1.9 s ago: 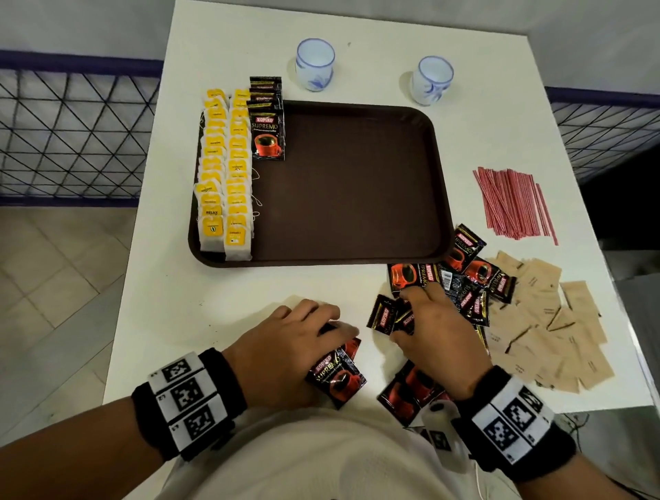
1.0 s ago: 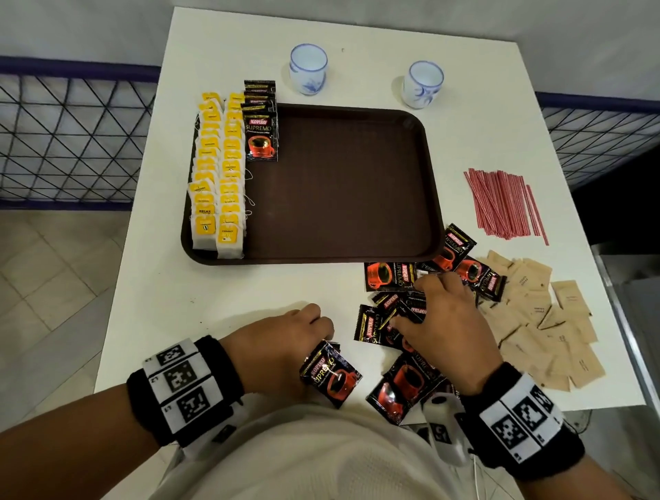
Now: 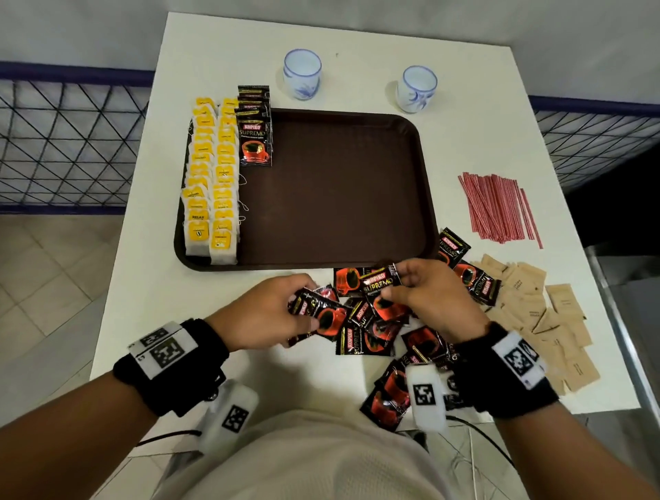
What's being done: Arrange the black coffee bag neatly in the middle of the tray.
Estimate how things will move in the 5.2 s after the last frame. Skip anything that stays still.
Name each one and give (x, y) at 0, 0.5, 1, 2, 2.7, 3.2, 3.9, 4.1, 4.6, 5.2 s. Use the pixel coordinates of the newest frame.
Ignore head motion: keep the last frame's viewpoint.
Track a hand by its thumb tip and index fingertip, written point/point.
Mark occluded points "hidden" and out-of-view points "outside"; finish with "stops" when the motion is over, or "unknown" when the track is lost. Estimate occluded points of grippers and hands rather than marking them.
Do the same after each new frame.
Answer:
bunch of black coffee sachets: (319, 313) (330, 301) (327, 302) (308, 284) (290, 269) (283, 269) (280, 274) (275, 275) (275, 272) (269, 284)
black coffee sachet: hidden hidden hidden hidden hidden hidden hidden hidden (329, 225) (316, 230)
black coffee sachet: hidden hidden hidden hidden hidden (320, 225) (296, 245) (287, 251) (287, 249) (286, 269)
black coffee sachet: hidden hidden hidden hidden hidden hidden (289, 275) (280, 279) (291, 277) (283, 302)
black coffee sachet: (361, 339) (360, 348) (325, 372) stops
left hand: (317, 320)/(320, 303) (328, 309)/(328, 291) (328, 311)/(331, 294) (303, 275)/(318, 260) (286, 254)/(296, 239) (283, 254)/(291, 212) (282, 237)/(299, 252) (277, 254)/(290, 251) (272, 248)/(286, 242) (273, 261)/(288, 256)
right hand: (383, 294)/(384, 282) (368, 299)/(382, 276) (367, 293)/(366, 273) (385, 244)/(385, 222) (327, 263)/(331, 247) (339, 226)/(325, 213) (321, 270)/(308, 280) (318, 265)/(300, 273) (337, 240)/(357, 228) (320, 249)/(338, 235)

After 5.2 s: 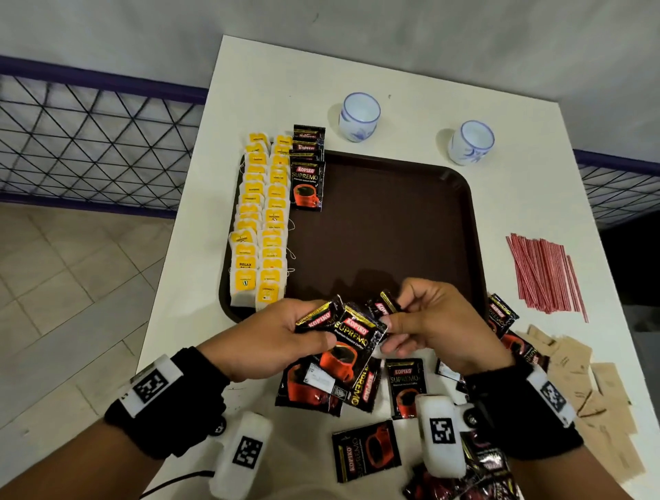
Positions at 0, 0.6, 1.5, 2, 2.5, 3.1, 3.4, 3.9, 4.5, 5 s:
bunch of black coffee sachets: (328, 361) (326, 366) (307, 354) (278, 319) (269, 323) (270, 324) (270, 323) (269, 304) (285, 297) (282, 300)
black coffee sachet: (383, 307) (367, 308) (330, 286) (313, 194) (293, 175) (287, 178) (287, 180) (279, 159) stops
black coffee sachet: (346, 344) (345, 354) (324, 337) (287, 301) (277, 304) (279, 304) (279, 304) (278, 285) (301, 273) (306, 258)
black coffee sachet: (343, 383) (339, 391) (320, 377) (292, 335) (284, 337) (284, 340) (285, 340) (287, 318) (304, 307) (303, 307)
left hand: (333, 335)/(349, 329) (338, 342)/(343, 350) (316, 329)/(330, 329) (274, 297)/(289, 288) (263, 302)/(277, 296) (266, 304)/(282, 301) (265, 303)/(281, 297) (263, 286)/(277, 276) (280, 273)/(291, 265) (285, 283)/(292, 261)
right hand: (380, 322)/(401, 310) (379, 294)/(375, 295) (360, 313)/(358, 303) (349, 218)/(351, 212) (327, 197)/(328, 192) (323, 201)/(321, 197) (325, 201)/(322, 199) (314, 214)/(320, 219) (316, 271)/(322, 267) (323, 250)/(327, 253)

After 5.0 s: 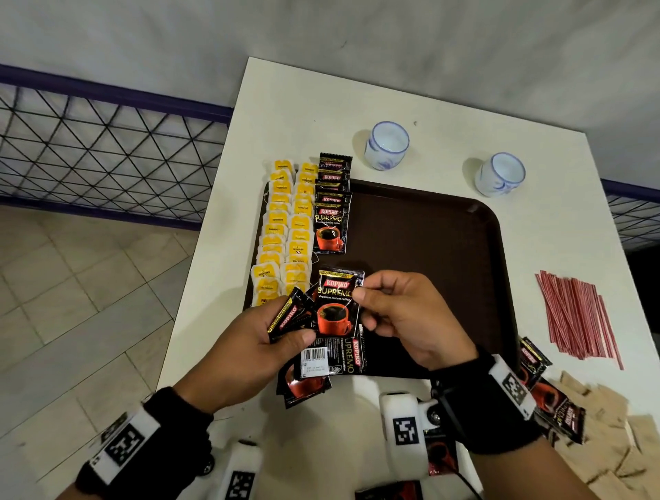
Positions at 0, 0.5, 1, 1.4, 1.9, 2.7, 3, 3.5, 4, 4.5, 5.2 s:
bunch of black coffee sachets: (309, 348) (300, 363) (304, 368) (300, 368) (299, 368) (302, 326) (321, 340) (323, 336) (318, 321) (261, 310) (256, 324)
black coffee sachet: (336, 303) (352, 247) (329, 244) stops
black coffee sachet: hidden hidden hidden hidden hidden hidden hidden (367, 294) (368, 297) (387, 286) (345, 263)
black coffee sachet: (332, 357) (319, 368) (324, 377) (321, 377) (320, 374) (328, 327) (349, 340) (341, 329) (339, 324) (278, 311) (273, 319)
left hand: (312, 329)/(321, 305) (300, 345)/(308, 328) (305, 351)/(313, 333) (300, 352)/(308, 334) (300, 350)/(309, 333) (299, 310)/(306, 297) (321, 318)/(330, 307) (318, 301)/(340, 309) (322, 302)/(335, 289) (254, 291)/(262, 287) (246, 310)/(258, 301)
right hand: (352, 293)/(356, 296) (373, 247)/(375, 248) (350, 241)/(352, 241) (344, 237)/(348, 240) (350, 241)/(351, 240) (355, 318)/(355, 299) (368, 323)/(362, 309) (380, 292)/(384, 293) (367, 299)/(380, 307) (388, 292)/(390, 283) (358, 254)/(360, 258)

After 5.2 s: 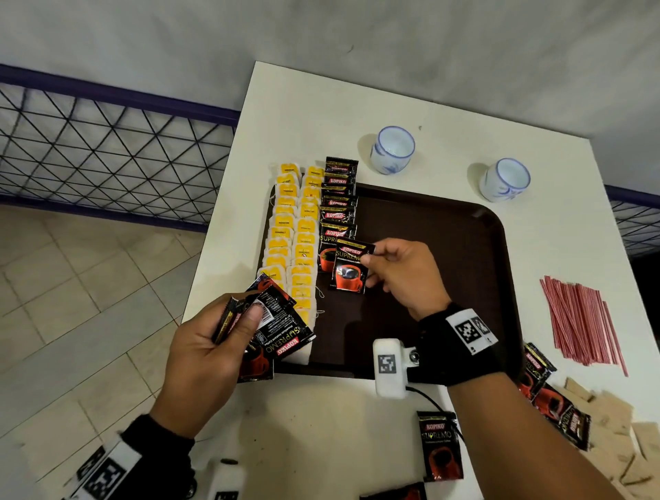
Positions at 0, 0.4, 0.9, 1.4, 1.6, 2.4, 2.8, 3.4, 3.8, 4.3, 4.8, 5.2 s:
bunch of black coffee sachets: (264, 327) (263, 330) (267, 333) (270, 333) (271, 333) (279, 330) (280, 331) (306, 348) (285, 344) (271, 361) (279, 367) (280, 368)
black coffee sachet: (351, 267) (337, 263) (334, 263) (334, 261) (333, 261) (334, 243) stops
black coffee sachet: (280, 323) (280, 326) (283, 329) (286, 330) (288, 330) (299, 326) (336, 333) (339, 337) (367, 304) (337, 277) stops
left hand: (254, 313)/(266, 304) (254, 315)/(267, 309) (257, 317)/(269, 311) (260, 320)/(274, 316) (261, 321)/(274, 317) (273, 310)/(286, 312) (260, 282)/(294, 298) (333, 335)/(338, 326) (302, 327)/(307, 331) (285, 342)/(286, 348) (294, 348)/(296, 355) (296, 348)/(297, 356)
right hand: (363, 258)/(366, 262) (357, 252)/(355, 253) (353, 251)/(354, 253) (352, 249)/(355, 252) (352, 248)/(355, 252) (329, 290)/(330, 282) (358, 327)/(362, 328) (366, 331)/(366, 302) (384, 299)/(386, 303) (356, 267)/(358, 267) (355, 266)/(356, 266) (352, 263)/(355, 264)

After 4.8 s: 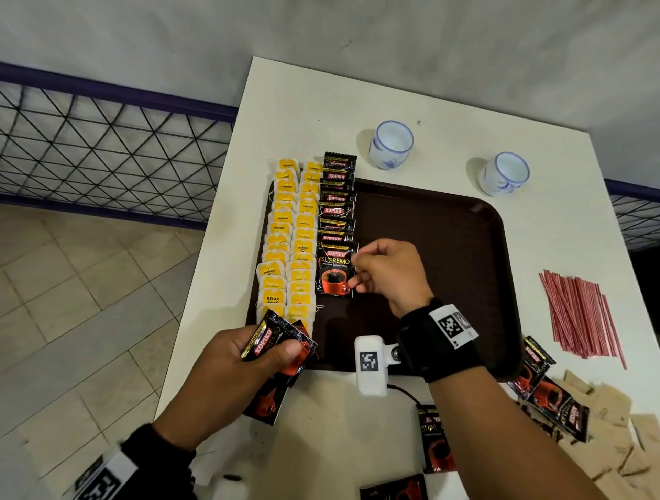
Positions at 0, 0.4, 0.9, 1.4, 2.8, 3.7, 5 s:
black coffee sachet: hidden hidden hidden hidden (337, 360) (320, 353) (333, 294)
black coffee sachet: hidden hidden hidden hidden hidden (298, 307) (282, 332)
left hand: (294, 342)/(296, 349) (295, 342)/(297, 349) (296, 342)/(301, 344) (297, 343)/(302, 347) (317, 331)/(324, 337) (304, 322)/(319, 315) (279, 339)/(293, 327)
right hand: (354, 260)/(355, 260) (351, 258)/(354, 259) (351, 260)/(352, 260) (352, 259)/(354, 260) (330, 327)/(330, 325) (333, 327)/(337, 325) (352, 282)/(353, 283)

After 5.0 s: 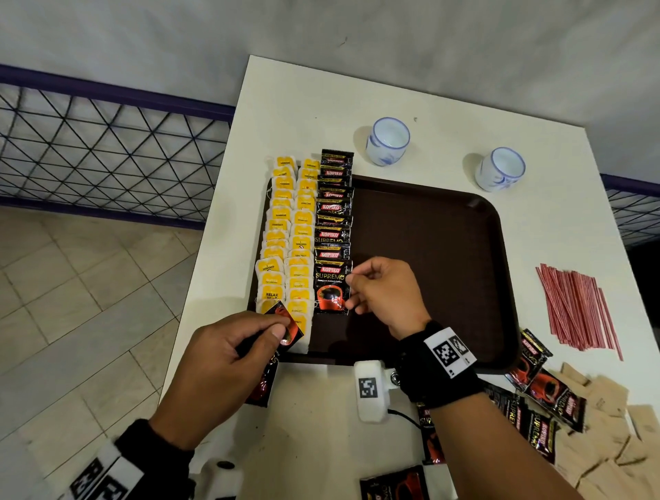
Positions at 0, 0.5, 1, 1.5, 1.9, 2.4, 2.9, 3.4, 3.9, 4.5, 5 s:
bunch of black coffee sachets: (270, 361) (271, 362) (269, 367) (276, 372) (280, 379) (295, 392) (288, 384) (288, 404) (304, 415) stops
black coffee sachet: (282, 326) (283, 326) (278, 325) (312, 329) (317, 322) (324, 336) (324, 333) (350, 305) (337, 300) (332, 297) (330, 298)
left hand: (278, 333)/(292, 321) (278, 334)/(294, 322) (273, 331)/(283, 289) (305, 339)/(307, 302) (308, 336)/(310, 327) (308, 352)/(318, 362) (304, 356)/(317, 365) (296, 374)/(324, 360) (311, 398)/(330, 372) (311, 401)/(328, 378) (309, 387)/(329, 372)
right hand: (350, 278)/(351, 278) (347, 278)/(351, 281) (353, 274)/(357, 277) (332, 328)/(332, 309) (334, 338)/(342, 335) (335, 351)/(342, 360) (338, 343)/(342, 346) (372, 305)/(372, 303) (358, 298)/(357, 296) (351, 293)/(352, 292) (349, 292)/(351, 292)

